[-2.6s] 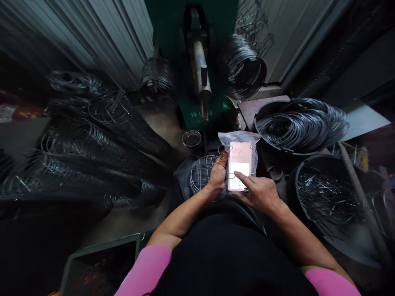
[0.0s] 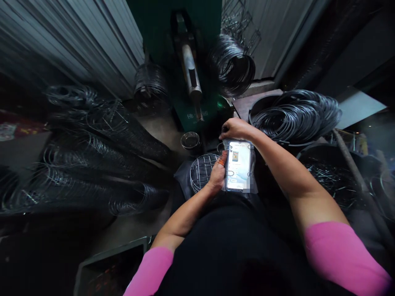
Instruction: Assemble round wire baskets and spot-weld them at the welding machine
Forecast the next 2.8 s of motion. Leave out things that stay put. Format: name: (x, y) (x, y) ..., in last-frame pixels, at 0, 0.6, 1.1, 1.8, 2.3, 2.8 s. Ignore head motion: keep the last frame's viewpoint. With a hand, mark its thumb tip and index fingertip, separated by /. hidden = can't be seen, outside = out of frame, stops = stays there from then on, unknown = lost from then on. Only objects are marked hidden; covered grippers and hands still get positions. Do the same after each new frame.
left hand: (226, 150)/(234, 152) (223, 150)/(229, 149) stops
right hand: (220, 138)/(223, 135) (236, 125)/(236, 122) (243, 163)/(244, 156) (246, 156)/(246, 151) (241, 176)/(239, 171) (239, 185)/(236, 176)

